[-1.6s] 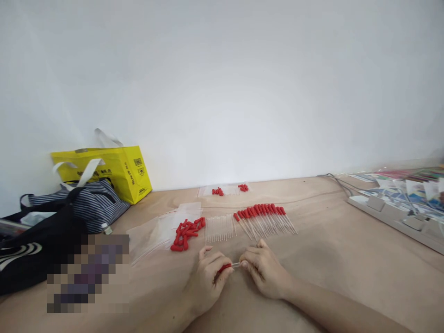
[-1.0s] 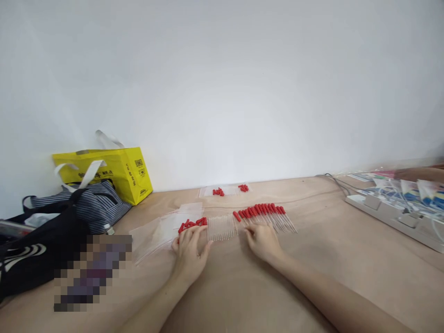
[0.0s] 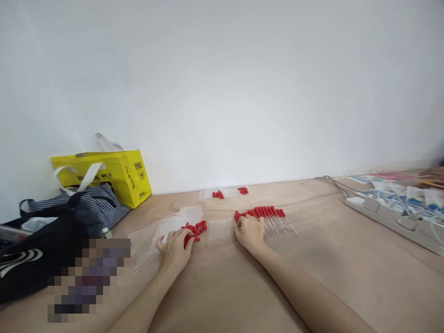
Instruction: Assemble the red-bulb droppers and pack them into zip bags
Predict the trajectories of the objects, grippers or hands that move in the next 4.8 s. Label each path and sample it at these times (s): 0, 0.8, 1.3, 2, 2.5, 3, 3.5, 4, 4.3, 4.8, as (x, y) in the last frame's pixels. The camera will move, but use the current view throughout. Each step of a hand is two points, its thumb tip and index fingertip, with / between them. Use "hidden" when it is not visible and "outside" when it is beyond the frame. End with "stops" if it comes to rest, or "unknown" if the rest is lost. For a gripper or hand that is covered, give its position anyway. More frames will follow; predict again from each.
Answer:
red rubber bulb: (188, 238) (223, 259) (226, 252) (223, 261) (226, 268) (225, 262) (238, 217) (237, 218) (237, 218) hidden
clear glass dropper tube: hidden (246, 228) (241, 252) (238, 260) (239, 265) (237, 263) (246, 229) hidden hidden hidden
left hand: (189, 238)/(193, 239) (222, 260)/(226, 259) (225, 255)/(228, 256) (226, 260)/(230, 263) (232, 267)/(232, 274) (229, 262)/(232, 264) (198, 241)/(200, 238) (196, 241)/(198, 236) (199, 241)/(201, 236) (198, 221)/(196, 226)
right hand: (238, 224)/(240, 226) (249, 227)/(248, 230) (254, 259)/(241, 255) (251, 265)/(239, 267) (249, 262)/(245, 270) (243, 267)/(241, 269) (249, 224)/(248, 226) (246, 223)/(250, 226) (239, 225)/(241, 228) (234, 225)/(235, 228)

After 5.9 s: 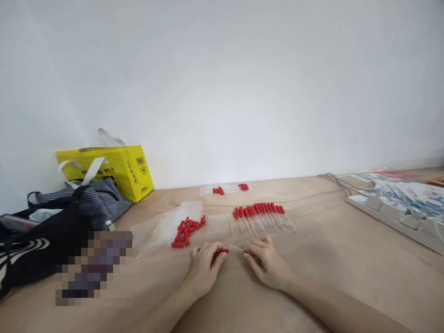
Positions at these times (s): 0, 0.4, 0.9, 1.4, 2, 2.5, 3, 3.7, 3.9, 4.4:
red rubber bulb: (222, 252) (223, 251) (223, 261) (225, 266) (225, 259) (250, 212) hidden hidden hidden hidden
clear glass dropper tube: (239, 249) (236, 253) (236, 258) (238, 264) (236, 260) (256, 224) hidden hidden hidden hidden
red rubber bulb: hidden hidden hidden hidden hidden hidden hidden hidden (190, 228) (228, 258)
left hand: (224, 254)/(227, 256) (224, 254)/(228, 256) (227, 261)/(228, 267) (229, 266)/(229, 271) (230, 260)/(229, 267) (201, 236)/(202, 229) (191, 233)/(193, 230) (190, 231)/(194, 231) (190, 228)/(194, 229) (225, 260)/(232, 260)
right hand: (248, 254)/(243, 259) (245, 261)/(238, 262) (253, 260)/(245, 264) (247, 262)/(243, 269) (242, 259)/(240, 267) (257, 223)/(253, 228) (251, 218)/(254, 219) (233, 220)/(232, 223) (233, 219)/(234, 220) (263, 245)/(252, 244)

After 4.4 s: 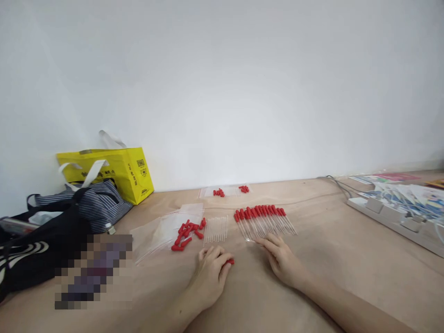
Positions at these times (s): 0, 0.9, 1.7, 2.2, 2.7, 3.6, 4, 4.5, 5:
red rubber bulb: (230, 262) (225, 254) (230, 268) (231, 271) (228, 240) hidden hidden hidden hidden
clear glass dropper tube: (253, 240) (239, 258) (241, 267) (242, 269) (240, 250) hidden hidden hidden hidden
red rubber bulb: (199, 235) (199, 235) (199, 235) (199, 235) (199, 235) (199, 236) (211, 252) (216, 258) (225, 254)
clear glass dropper tube: hidden hidden hidden hidden hidden hidden (226, 218) (253, 239) (239, 257)
left hand: (227, 263)/(234, 263) (229, 256)/(233, 257) (232, 269)/(235, 275) (233, 271)/(236, 277) (216, 251)/(217, 238) (200, 237)/(203, 239) (213, 254)/(219, 259) (220, 258)/(223, 261) (227, 254)/(229, 258)
right hand: (265, 247)/(254, 247) (247, 263)/(242, 268) (249, 264)/(246, 272) (247, 264)/(246, 276) (246, 254)/(238, 251) (229, 222)/(231, 225) (229, 217)/(232, 222) (261, 247)/(256, 249) (247, 263)/(241, 264)

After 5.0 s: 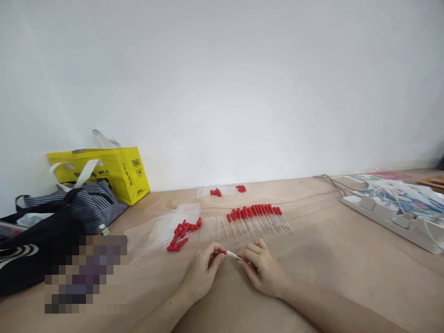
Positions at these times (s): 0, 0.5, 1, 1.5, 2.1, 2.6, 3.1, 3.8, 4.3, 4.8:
red rubber bulb: (221, 253) (220, 260) (225, 267) (223, 262) (225, 220) (229, 218) hidden hidden hidden hidden
clear glass dropper tube: (235, 256) (234, 259) (235, 265) (233, 260) (236, 231) (234, 228) hidden hidden hidden hidden
red rubber bulb: hidden hidden hidden hidden hidden hidden (183, 239) (217, 251) (219, 256) (218, 260)
clear glass dropper tube: hidden hidden hidden hidden hidden hidden hidden (245, 241) (233, 255) (232, 259)
left hand: (224, 253)/(225, 258) (226, 258)/(229, 264) (230, 267)/(230, 275) (226, 262)/(234, 262) (203, 239)/(203, 228) (185, 240)/(188, 238) (183, 240)/(185, 242) (217, 252)/(224, 252) (223, 256)/(227, 259) (222, 260)/(225, 266)
right hand: (243, 262)/(237, 263) (247, 262)/(239, 266) (244, 264)/(240, 271) (237, 257)/(236, 272) (240, 236)/(237, 240) (236, 226)/(236, 228) (228, 224)/(231, 224) (253, 241)/(252, 247) (243, 261)/(231, 258) (247, 263)/(236, 267)

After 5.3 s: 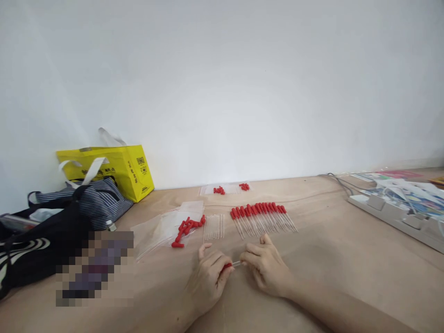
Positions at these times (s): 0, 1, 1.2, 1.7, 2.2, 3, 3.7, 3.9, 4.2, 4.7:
red rubber bulb: (227, 266) (235, 220) (234, 215) hidden hidden hidden hidden hidden hidden hidden
clear glass dropper tube: (239, 264) (242, 232) (240, 227) hidden hidden hidden hidden hidden hidden hidden
red rubber bulb: hidden hidden hidden hidden (188, 227) (222, 251) (224, 256) (225, 261) (226, 264) (221, 252)
clear glass dropper tube: hidden hidden hidden hidden hidden (241, 246) (238, 256) (238, 257) (239, 261) (236, 256)
left hand: (230, 266)/(231, 273) (203, 236)/(205, 227) (191, 238)/(193, 229) (187, 230)/(188, 227) (192, 226)/(193, 225) (226, 252)/(228, 252) (229, 256)/(232, 259) (231, 261)/(233, 266) (232, 264)/(233, 271) (225, 252)/(225, 257)
right hand: (250, 263)/(243, 268) (245, 236)/(242, 241) (245, 222)/(243, 225) (233, 219)/(235, 222) (224, 221)/(226, 224) (250, 252)/(245, 255) (251, 259)/(242, 264) (251, 260)/(242, 263) (247, 260)/(242, 268) (245, 257)/(236, 259)

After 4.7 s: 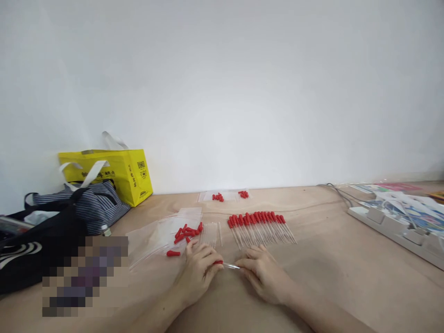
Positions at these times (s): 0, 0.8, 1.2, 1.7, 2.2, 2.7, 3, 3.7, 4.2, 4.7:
red rubber bulb: (219, 263) (221, 227) (224, 220) stops
clear glass dropper tube: (233, 267) (232, 238) (231, 238) stops
red rubber bulb: (173, 253) (172, 252) (172, 252) (192, 246) (207, 257) (217, 262) (216, 263) (220, 277) (223, 279) (216, 260)
clear glass dropper tube: hidden hidden hidden hidden (238, 229) (232, 261) (229, 263) (233, 274) (233, 278) (231, 266)
left hand: (222, 263)/(222, 268) (195, 252)/(196, 240) (177, 255)/(180, 254) (194, 246)/(197, 251) (210, 258)/(214, 261) (220, 264)/(224, 271) (221, 262)/(224, 271) (225, 278)/(227, 285) (227, 280)/(229, 289) (217, 261)/(220, 257)
right hand: (243, 269)/(234, 271) (237, 240)/(235, 249) (230, 232)/(229, 232) (223, 231)/(223, 230) (246, 232)/(243, 236) (243, 266)/(230, 262) (242, 272)/(228, 267) (245, 275)/(239, 280) (240, 274)/(239, 289) (240, 267)/(233, 271)

